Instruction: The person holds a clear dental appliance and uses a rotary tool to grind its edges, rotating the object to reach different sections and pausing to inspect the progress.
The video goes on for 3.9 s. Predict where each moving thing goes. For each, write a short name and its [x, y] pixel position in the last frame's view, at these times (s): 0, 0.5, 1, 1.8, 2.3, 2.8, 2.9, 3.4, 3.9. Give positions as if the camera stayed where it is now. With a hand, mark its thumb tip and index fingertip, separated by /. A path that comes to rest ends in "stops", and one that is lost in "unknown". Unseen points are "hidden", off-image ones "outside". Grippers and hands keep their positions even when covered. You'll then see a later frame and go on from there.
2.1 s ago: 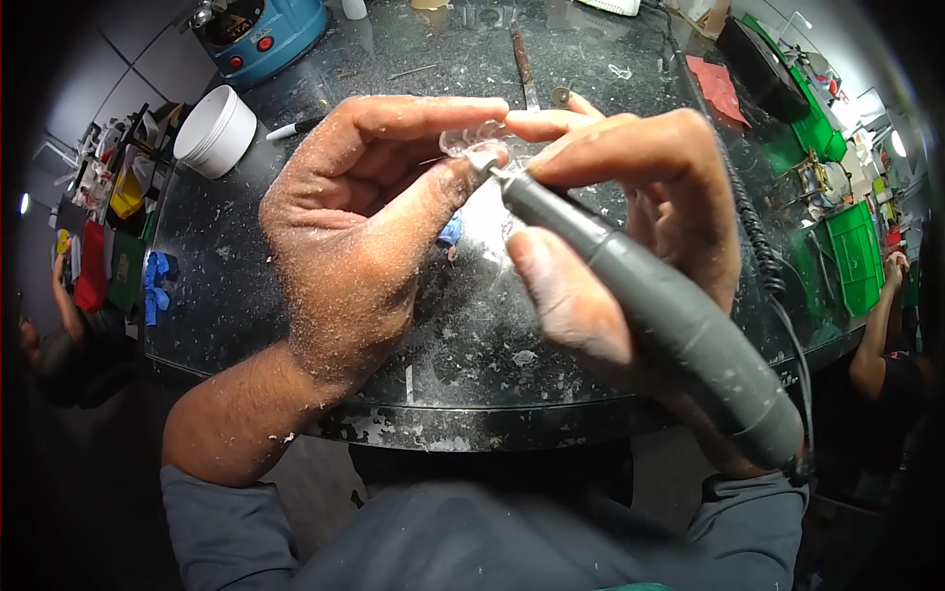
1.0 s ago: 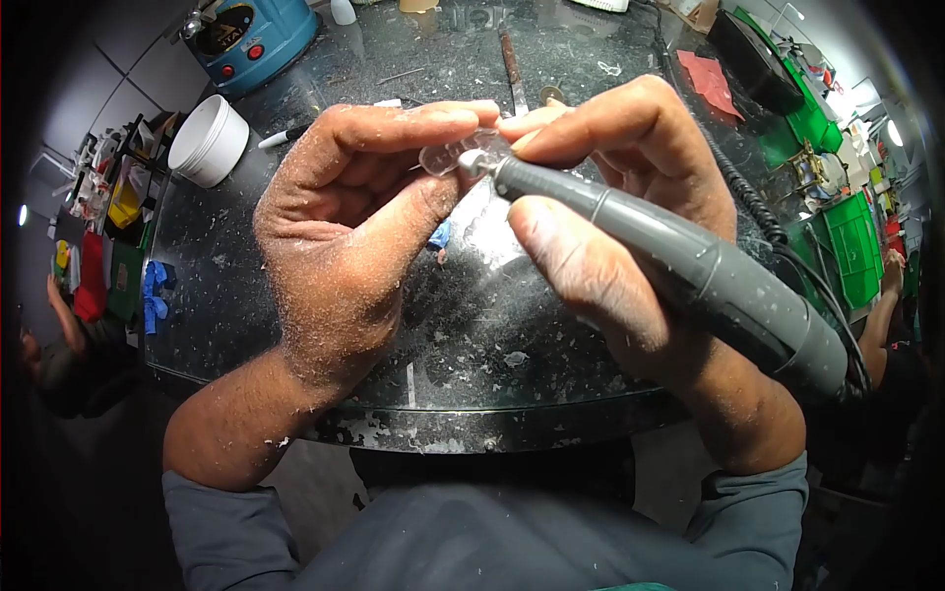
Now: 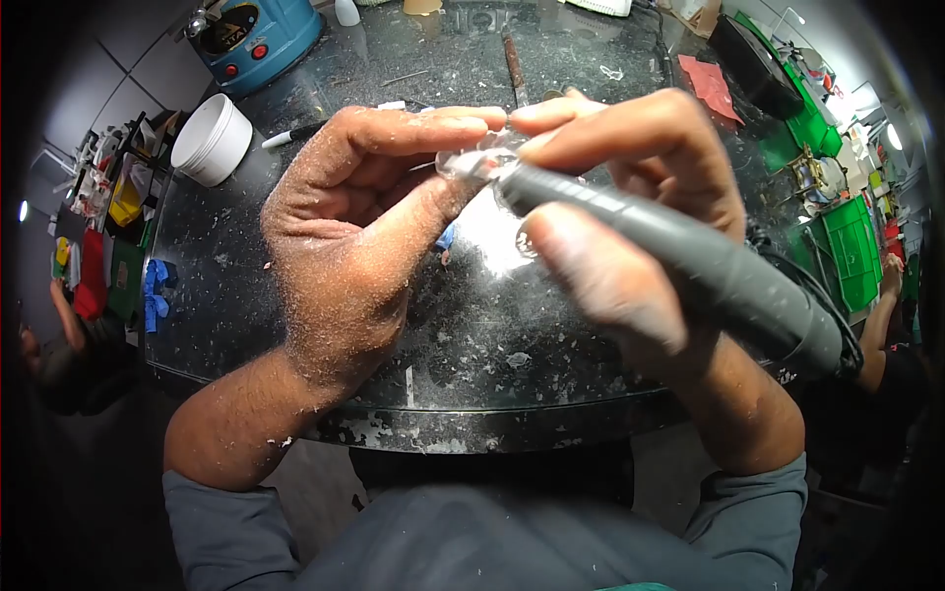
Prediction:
clear dental appliance: [484, 152] [497, 139] [510, 120] [480, 161] [447, 108] [508, 167] [503, 168] stops
gray rotary tool: [676, 251] [701, 209] [705, 188] [699, 234] [693, 236] [667, 278] [661, 284] [670, 297] [664, 298]
left hand: [461, 184]/[460, 130] [476, 174]/[471, 102] [451, 149]/[452, 67] [502, 182]/[515, 129] [473, 132]/[506, 115] [519, 229]/[521, 161] [511, 223]/[517, 158] [463, 206]/[481, 146] [465, 192]/[491, 135]
right hand: [554, 234]/[558, 142] [537, 162]/[539, 108] [566, 129]/[559, 80] [578, 177]/[600, 90] [587, 170]/[611, 93] [541, 256]/[599, 137] [536, 264]/[584, 153] [538, 253]/[561, 164] [536, 243]/[571, 178]

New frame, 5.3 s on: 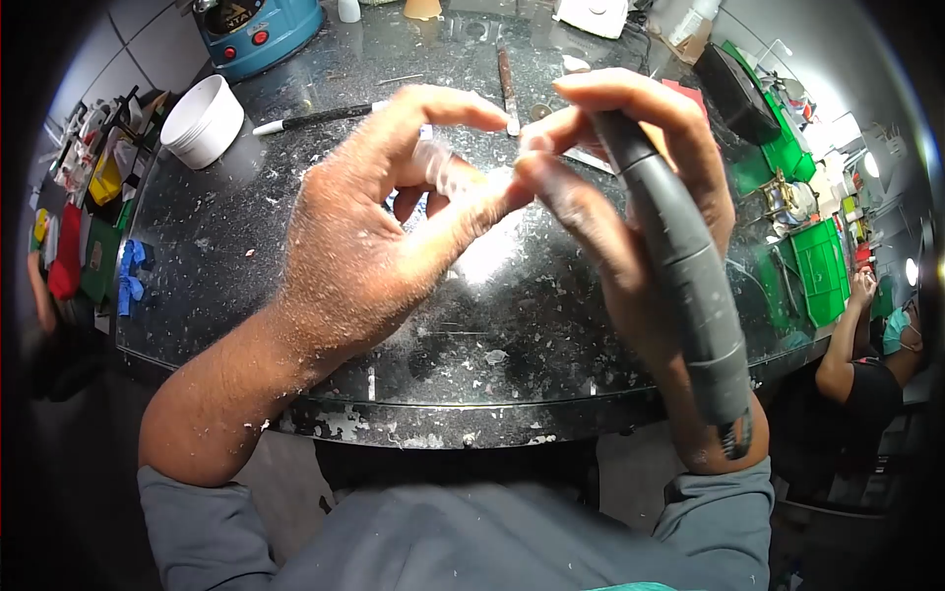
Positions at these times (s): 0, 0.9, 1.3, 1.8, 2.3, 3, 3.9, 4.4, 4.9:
clear dental appliance: [455, 174] [497, 145] [516, 152] [517, 154] [518, 128] [501, 141] [501, 122] [504, 114] [511, 115]
gray rotary tool: [679, 244] [703, 224] [715, 222] [719, 221] [665, 262] [622, 286] [620, 292] [642, 283] [705, 239]
left hand: [484, 192]/[489, 130] [450, 133]/[486, 82] [480, 169]/[489, 70] [464, 147]/[487, 95] [465, 153]/[470, 114] [465, 169]/[452, 133] [464, 158]/[451, 137] [459, 157]/[454, 146] [469, 158]/[471, 148]
right hand: [536, 174]/[579, 78] [583, 143]/[603, 65] [598, 134]/[612, 63] [599, 126]/[615, 57] [561, 202]/[588, 134] [519, 219]/[559, 159] [514, 221]/[559, 160] [523, 218]/[575, 153] [592, 129]/[606, 70]

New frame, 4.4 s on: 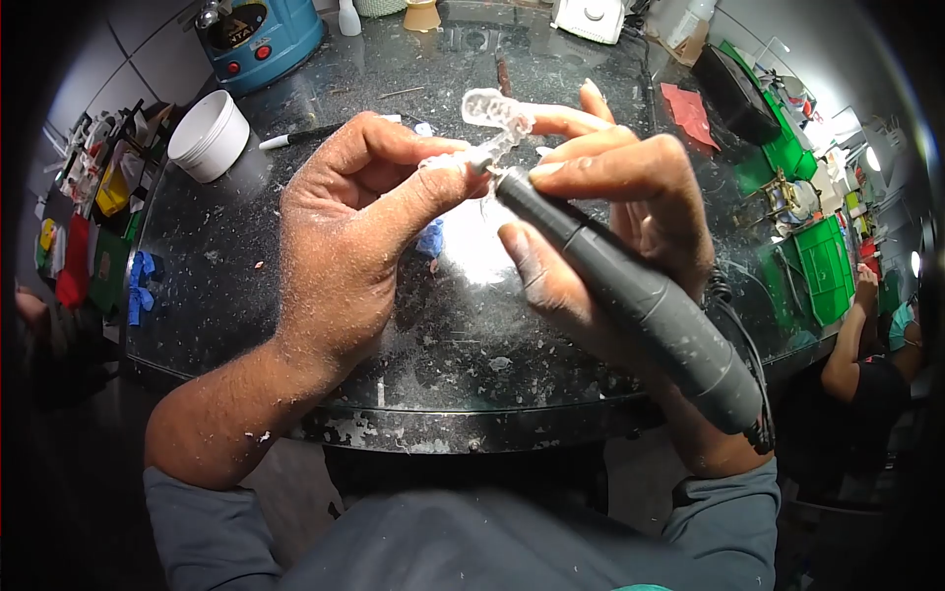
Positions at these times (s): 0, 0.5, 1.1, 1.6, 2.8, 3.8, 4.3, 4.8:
clear dental appliance: [499, 130] [506, 130] [507, 150] [517, 174] [488, 179] [476, 170] [471, 167] [479, 168]
gray rotary tool: [635, 290] [697, 245] [681, 247] [685, 218] [666, 266] [657, 282] [638, 298] [661, 278]
left hand: [457, 172]/[452, 162] [467, 173]/[469, 163] [465, 153]/[485, 114] [476, 185]/[485, 119] [478, 204]/[505, 149] [460, 195]/[475, 141] [452, 192]/[466, 140] [449, 192]/[477, 134]
right hand: [520, 229]/[566, 167] [584, 141]/[596, 82] [542, 179]/[554, 127] [562, 169]/[543, 125] [552, 242]/[580, 159] [531, 248]/[558, 171] [517, 254]/[551, 172] [533, 242]/[554, 161]

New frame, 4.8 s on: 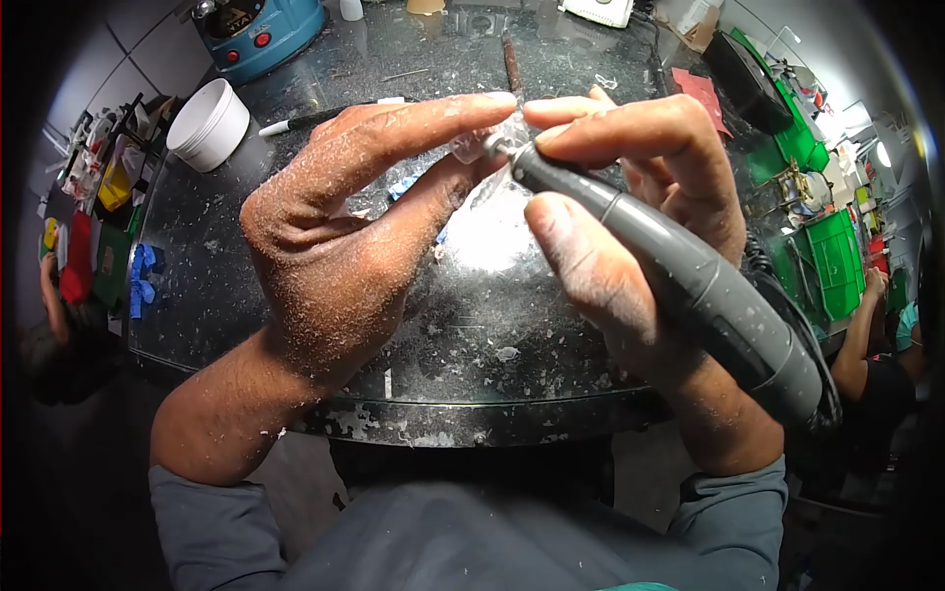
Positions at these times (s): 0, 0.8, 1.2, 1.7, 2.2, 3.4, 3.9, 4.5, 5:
clear dental appliance: [484, 146] [484, 141] [484, 139] [484, 135] [482, 145] [521, 109] [514, 109] [531, 117] [533, 134]
gray rotary tool: [682, 266] [675, 272] [656, 298] [670, 279] [701, 256] [713, 213] [706, 219] [722, 210] [716, 200]
right hand: [543, 225]/[565, 136] [539, 229]/[566, 139] [526, 241]/[560, 152] [545, 229]/[565, 143] [566, 216]/[575, 133] [563, 152]/[571, 94] [559, 148]/[565, 95] [587, 120]/[593, 70] [588, 125]/[579, 78]

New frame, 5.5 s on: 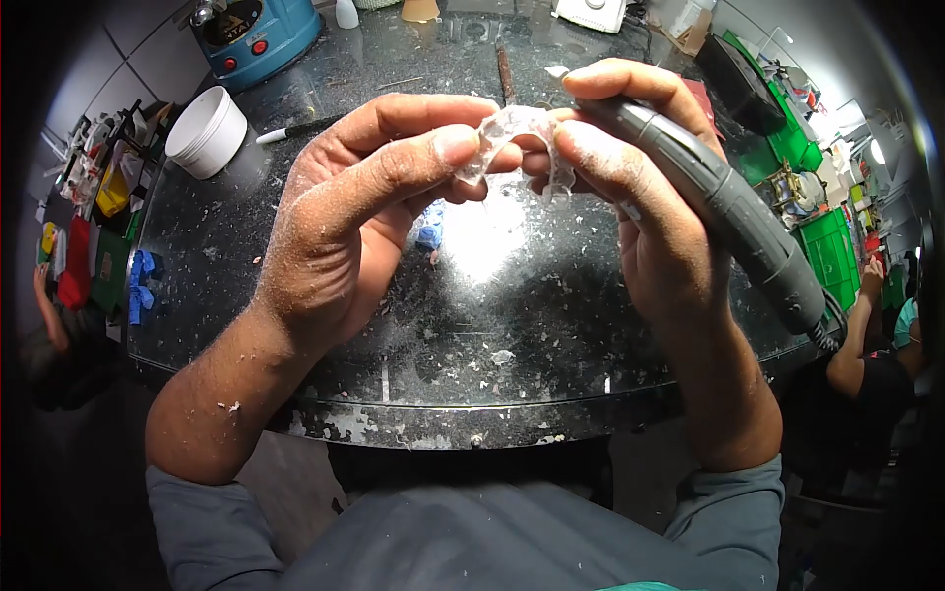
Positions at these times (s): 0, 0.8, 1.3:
clear dental appliance: [520, 127] [520, 134] [492, 167]
gray rotary tool: [715, 195] [715, 203] [698, 232]
left hand: [435, 141]/[479, 104] [444, 140]/[471, 118] [445, 135]/[513, 116]
right hand: [589, 130]/[577, 76] [583, 138]/[581, 83] [546, 156]/[563, 98]

